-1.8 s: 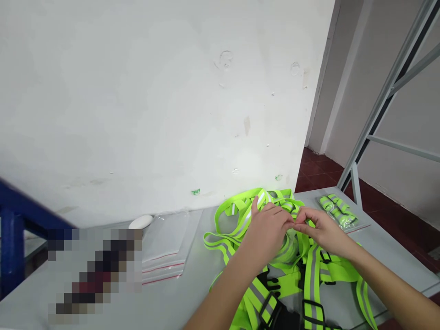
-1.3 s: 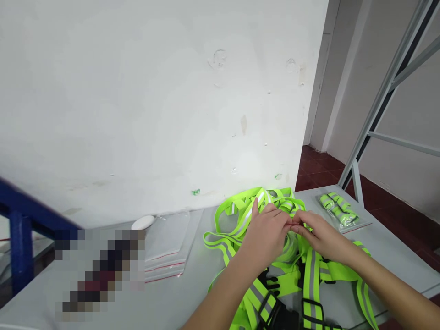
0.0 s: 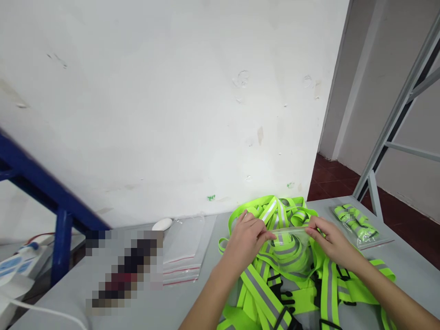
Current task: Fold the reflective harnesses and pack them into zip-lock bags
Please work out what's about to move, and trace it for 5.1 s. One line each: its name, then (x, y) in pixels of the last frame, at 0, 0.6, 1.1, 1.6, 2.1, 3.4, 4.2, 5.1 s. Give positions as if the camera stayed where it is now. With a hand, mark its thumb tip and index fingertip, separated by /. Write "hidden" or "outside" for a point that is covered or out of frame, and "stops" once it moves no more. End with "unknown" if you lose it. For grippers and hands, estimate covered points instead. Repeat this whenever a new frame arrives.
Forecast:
zip-lock bag with folded green harness: (290, 249) (323, 210) (328, 209) (327, 209) (333, 214) (329, 222) stops
neon green reflective harness with black buckle: (302, 298) (302, 298) (302, 298) (302, 298) (302, 298) (292, 276) (280, 275) (271, 270)
left hand: (276, 231)/(263, 242) (317, 221)/(314, 204) (317, 216)/(334, 216) (343, 218)/(329, 202) (341, 215)/(335, 203) (267, 251)/(255, 263) (274, 257)/(269, 252) (223, 209)/(230, 230)
right hand: (306, 227)/(314, 237) (349, 204)/(347, 211) (362, 255)/(354, 239) (353, 227)/(355, 209) (349, 212)/(351, 201) (301, 184)/(295, 182) (278, 275)/(272, 258) (295, 280)/(281, 257)

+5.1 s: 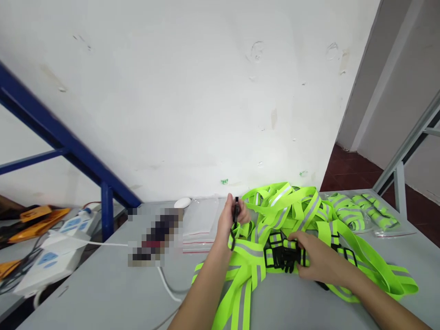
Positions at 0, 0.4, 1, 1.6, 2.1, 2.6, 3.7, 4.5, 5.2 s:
neon green reflective harness with black buckle: (278, 252) (290, 227) (288, 236) (289, 238) (290, 238) (285, 243) (288, 265) (300, 264) (303, 249)
right hand: (301, 264)/(289, 241) (338, 206)/(340, 193) (306, 237)/(309, 239) (305, 239)/(307, 243) (305, 238)/(307, 243) (297, 249)/(300, 256) (294, 260)/(306, 254) (316, 236)/(329, 235) (313, 219)/(324, 226)

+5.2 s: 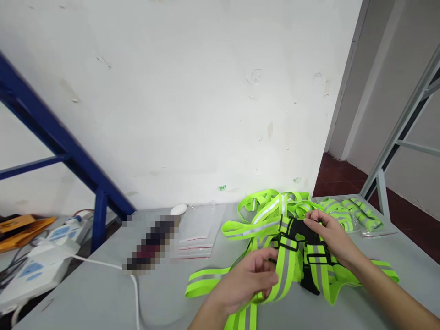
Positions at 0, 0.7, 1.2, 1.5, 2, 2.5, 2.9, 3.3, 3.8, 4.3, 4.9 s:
neon green reflective harness with black buckle: (296, 244) (297, 206) (291, 218) (295, 217) (300, 236) (301, 290) (302, 286) (292, 245) (295, 211) (322, 220) (336, 126)
left hand: (284, 282)/(287, 265) (201, 245)/(210, 220) (251, 216)/(246, 195) (297, 218)/(296, 200) (296, 236)/(294, 218) (289, 317)/(276, 296) (276, 317)/(281, 277) unknown
right hand: (304, 218)/(315, 225) (308, 185)/(318, 192) (297, 206)/(310, 206) (297, 212)/(313, 213) (311, 248)/(310, 228) unknown

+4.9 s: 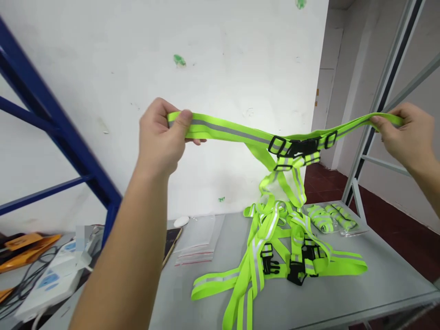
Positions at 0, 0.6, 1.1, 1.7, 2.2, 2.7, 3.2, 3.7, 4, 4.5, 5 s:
neon green reflective harness with black buckle: (296, 156) (291, 184) (272, 208) (266, 218) (271, 237) (267, 234) (267, 232) (266, 227) (268, 210) (280, 197) (291, 190)
left hand: (193, 107)/(179, 118) (213, 145)/(204, 148) (221, 170)/(215, 172) (215, 211)/(211, 215) unknown
right hand: (372, 120)/(382, 124) (355, 147)/(363, 147) (311, 170)/(311, 165) (307, 187)/(308, 185) (303, 203)/(304, 204) (269, 230)/(273, 224) (270, 226)/(274, 219) (266, 223)/(271, 222) (264, 195)/(267, 199) (286, 178)/(280, 178) (306, 177)/(301, 179)

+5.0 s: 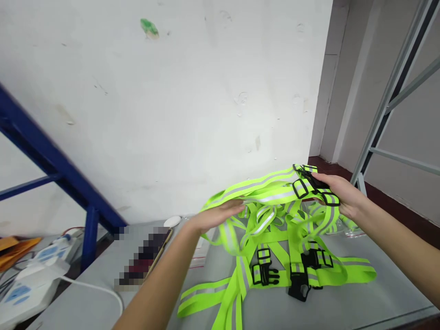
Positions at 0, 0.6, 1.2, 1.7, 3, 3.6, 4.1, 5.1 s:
neon green reflective harness with black buckle: (292, 191) (301, 222) (313, 211) (289, 210) (301, 234) (304, 233) (302, 238) (313, 244)
left hand: (243, 201)/(241, 198) (257, 218)/(249, 198) (260, 218)/(267, 212) (188, 204)/(197, 198) unknown
right hand: (310, 175)/(305, 177) (304, 203)/(302, 196) (338, 199)/(339, 191) (314, 203)/(315, 198) (313, 224)/(307, 209) (316, 221)/(313, 211) (320, 220)/(318, 212) (334, 242)/(320, 239)

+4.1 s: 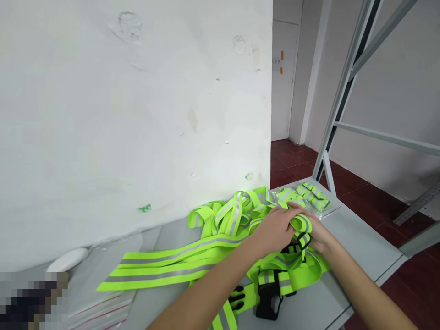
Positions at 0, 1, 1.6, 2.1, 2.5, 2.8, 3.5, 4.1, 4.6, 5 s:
neon green reflective harness with black buckle: (272, 240) (283, 249) (262, 248) (264, 246) (269, 249) (277, 249) (279, 248) (249, 229) (219, 201) (249, 167)
left hand: (294, 225)/(305, 212) (278, 218)/(296, 207) (302, 263)/(312, 252) (298, 257)/(303, 255) (286, 259)/(293, 265) (277, 252)/(293, 236) (285, 258)/(293, 267) (262, 219)/(266, 212) unknown
right hand: (290, 214)/(288, 202) (307, 244)/(291, 241) (308, 236)/(291, 246) (298, 201)/(304, 226) (328, 207)/(319, 227) (310, 250)/(290, 226) (302, 233)/(290, 230) (271, 216)/(276, 216) (222, 173)/(241, 179) (267, 158)/(269, 158)

